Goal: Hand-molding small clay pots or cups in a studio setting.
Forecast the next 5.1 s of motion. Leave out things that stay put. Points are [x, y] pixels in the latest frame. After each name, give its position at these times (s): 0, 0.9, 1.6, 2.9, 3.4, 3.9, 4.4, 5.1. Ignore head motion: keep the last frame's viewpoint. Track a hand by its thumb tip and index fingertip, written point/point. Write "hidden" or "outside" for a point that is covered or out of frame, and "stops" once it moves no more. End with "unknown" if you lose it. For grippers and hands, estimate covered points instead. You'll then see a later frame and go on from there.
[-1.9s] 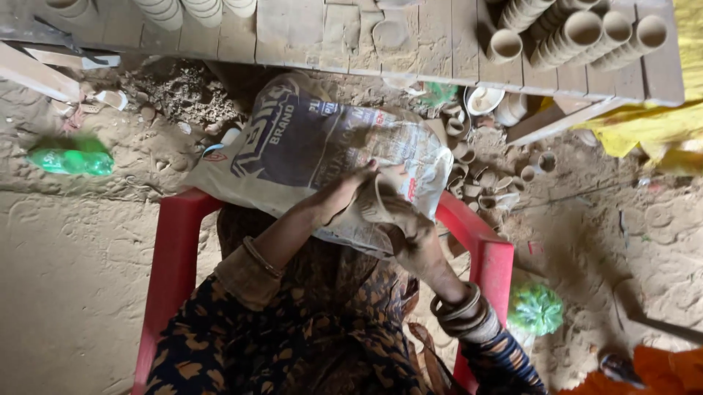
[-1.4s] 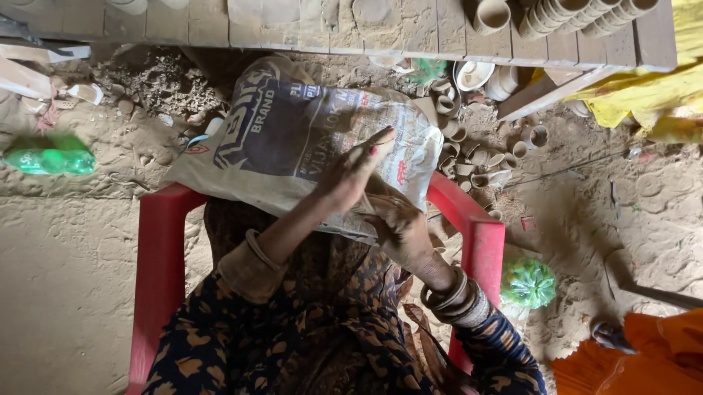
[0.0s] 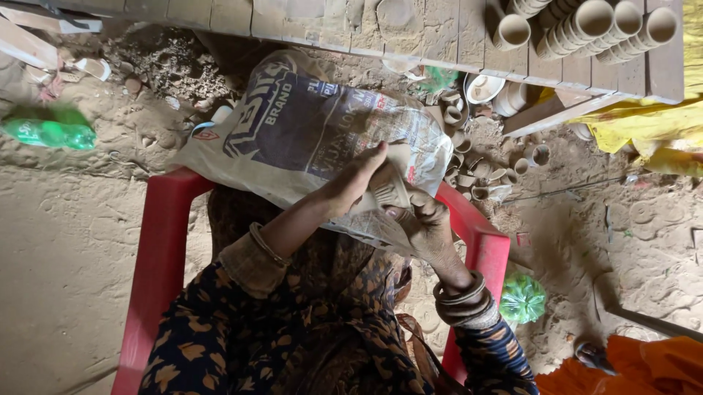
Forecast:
small ribbed clay cup: [389, 188] [385, 201] [419, 179] hidden [425, 180] [403, 185] [406, 183] [416, 177]
piece of sandpaper: [392, 162] [392, 173] [401, 191] [382, 167] [386, 156] [366, 156] [374, 160] [390, 178]
left hand: [381, 145]/[401, 165] [379, 154]/[404, 177] [417, 217]/[416, 181] [431, 204]/[433, 169] [413, 165]/[424, 128] [339, 144]/[370, 119] [346, 159]/[382, 118] [398, 183]/[403, 141]
right hand: [392, 211]/[390, 194] [389, 226]/[386, 211] [414, 201]/[418, 192] [429, 204]/[433, 201] [424, 195]/[421, 192] [423, 201]/[419, 189] [415, 209]/[415, 186] [410, 201]/[412, 188]

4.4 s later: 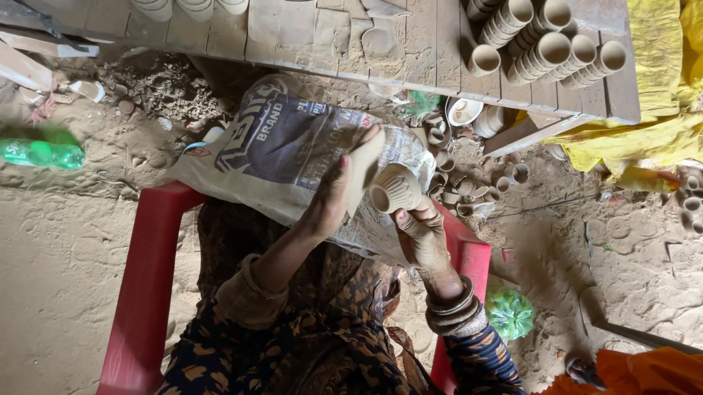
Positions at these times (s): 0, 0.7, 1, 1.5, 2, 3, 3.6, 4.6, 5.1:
small ribbed clay cup: [393, 189] [402, 184] [399, 185] [409, 185] [398, 188] [371, 194] [407, 217] [403, 212] [401, 210]
piece of sandpaper: [364, 165] [378, 182] [375, 188] [371, 182] [371, 186] [357, 220] [377, 193] [377, 216] [400, 226]
left hand: [338, 162]/[370, 127] [386, 187]/[390, 148] [386, 188]/[390, 154] [411, 202]/[413, 182] [400, 200]/[399, 180] [349, 175]/[374, 185] [419, 241]/[419, 195] [426, 228]/[444, 192] [405, 173]/[421, 170]
right hand: [401, 213]/[401, 192] [396, 206]/[398, 194] [392, 210]/[398, 201] [408, 207]/[409, 200] [404, 208]/[399, 199] [393, 207]/[392, 185] [440, 184]/[417, 180] [401, 216]/[405, 204] [410, 199]/[405, 197]

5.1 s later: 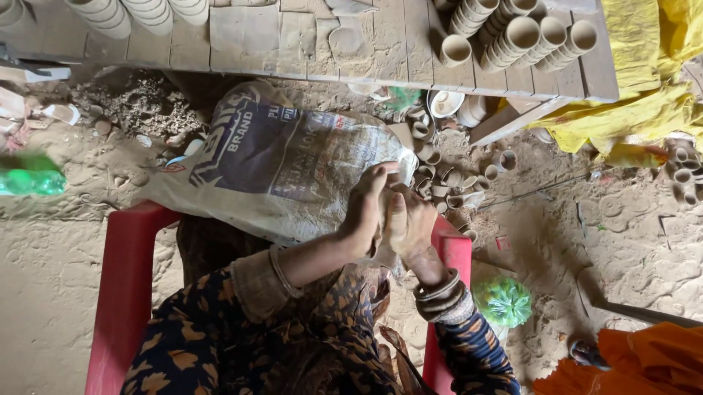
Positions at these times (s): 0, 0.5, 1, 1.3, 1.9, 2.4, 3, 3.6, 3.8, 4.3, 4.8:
small ribbed clay cup: [387, 208] [387, 205] [387, 201] [384, 204] [377, 213] [369, 221] [379, 220] [401, 220] [392, 215] [389, 212] [403, 214]
piece of sandpaper: [381, 225] [350, 229] [375, 217] [351, 206] [353, 214] [367, 210] [365, 204] [309, 188] [314, 192] [338, 206] [318, 211]
left hand: [380, 172]/[397, 167] [416, 245]/[426, 223] [413, 238]/[422, 223] [418, 271]/[428, 265] [406, 209]/[411, 206] [383, 165]/[396, 164] [370, 177]/[382, 170] [301, 171]/[307, 161] [334, 177]/[341, 163] [385, 233]/[393, 228] [330, 203]/[342, 178]
right hand: [395, 196]/[389, 195] [382, 185]/[394, 173] [388, 207]/[385, 184] [387, 208]/[385, 191] [384, 212]/[378, 208] [366, 218]/[373, 203] [399, 230]/[390, 222] [425, 192]/[390, 192] [420, 188]/[377, 195] [409, 195]/[383, 194] [426, 183]/[388, 186]

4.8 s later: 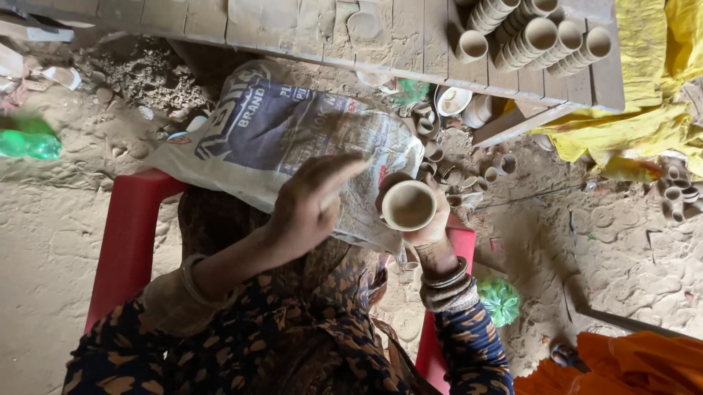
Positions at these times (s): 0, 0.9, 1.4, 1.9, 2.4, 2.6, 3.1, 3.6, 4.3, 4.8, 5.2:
small ribbed clay cup: [409, 205] [394, 205] [363, 205] [350, 209] [383, 197] [379, 201] [397, 191] [410, 199] [394, 205] [398, 204] [401, 199]
piece of sandpaper: [333, 192] [357, 184] [338, 217] [344, 191] [363, 206] [343, 172] [367, 195] [350, 179] [358, 195] [384, 210] [356, 178]
left hand: [344, 186]/[360, 160] [384, 215]/[395, 206] [350, 229]/[360, 216] [354, 223]/[365, 215] [378, 217]/[393, 207] [369, 214]/[382, 204] [361, 206]/[379, 188] [379, 197]/[391, 181] [391, 205]/[397, 204] [392, 225]/[400, 222] [390, 203]/[392, 202]
right hand: [434, 176]/[396, 176] [391, 194]/[386, 185] [368, 191]/[367, 182] [363, 191]/[356, 183] [375, 187]/[393, 172] [386, 189]/[386, 176] [424, 179]/[394, 174] [439, 177]/[397, 174] [389, 193]/[386, 183] [386, 197]/[397, 184] [390, 193]/[395, 176]

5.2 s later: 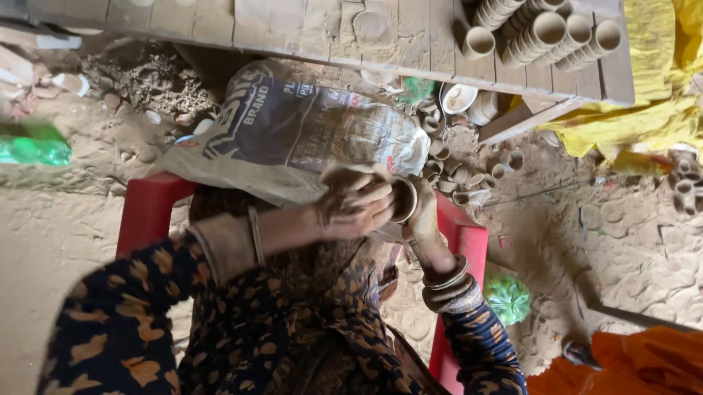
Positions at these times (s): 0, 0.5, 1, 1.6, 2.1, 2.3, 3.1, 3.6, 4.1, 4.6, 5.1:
small ribbed clay cup: [402, 200] [424, 201] [430, 191] [424, 187] [399, 190] [392, 207] [386, 186] [395, 202] [408, 196] [394, 197] [410, 195]
piece of sandpaper: [357, 179] [302, 150] [219, 212] [212, 240] [270, 181] [335, 173] [359, 188] [349, 169] [374, 202] [355, 161] [375, 197]
white and blue printed sack: [299, 137] [299, 137] [305, 149] [300, 161] [295, 163] stops
left hand: [390, 203]/[392, 203] [306, 161]/[318, 150] [267, 219]/[274, 216] [262, 242]/[265, 235] [332, 204]/[343, 186] [372, 205]/[386, 200] [404, 215]/[404, 201] [386, 211]/[394, 203] [418, 197]/[425, 186] [389, 202]/[395, 197] [417, 210]/[420, 204]
right hand: [391, 193]/[396, 177] [405, 215]/[421, 174] [460, 169]/[419, 163] [454, 167]/[420, 159] [425, 168]/[392, 172] [414, 182]/[375, 186] [407, 183]/[391, 177] [384, 200]/[393, 179] [423, 180]/[420, 171] [390, 202]/[398, 182] [417, 191]/[432, 184]

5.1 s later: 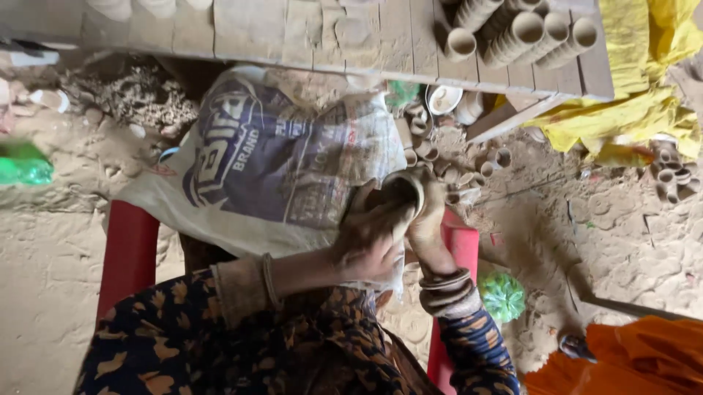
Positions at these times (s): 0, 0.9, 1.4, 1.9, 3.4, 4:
small ribbed clay cup: [404, 194] [415, 179] [412, 199] [399, 203] [390, 202] [397, 216]
piece of sandpaper: [368, 202] [389, 184] [336, 198] [355, 201] [370, 198] [381, 222]
left hand: [411, 213]/[414, 206] [385, 208]/[397, 186] [340, 200]/[348, 188] [400, 222]/[407, 207] [378, 217]/[384, 212] [394, 224]/[395, 224]
right hand: [411, 190]/[426, 182] [438, 172]/[409, 165] [434, 173]/[395, 183] [416, 184]/[397, 175] [389, 190]/[385, 176] [389, 198]/[399, 182]

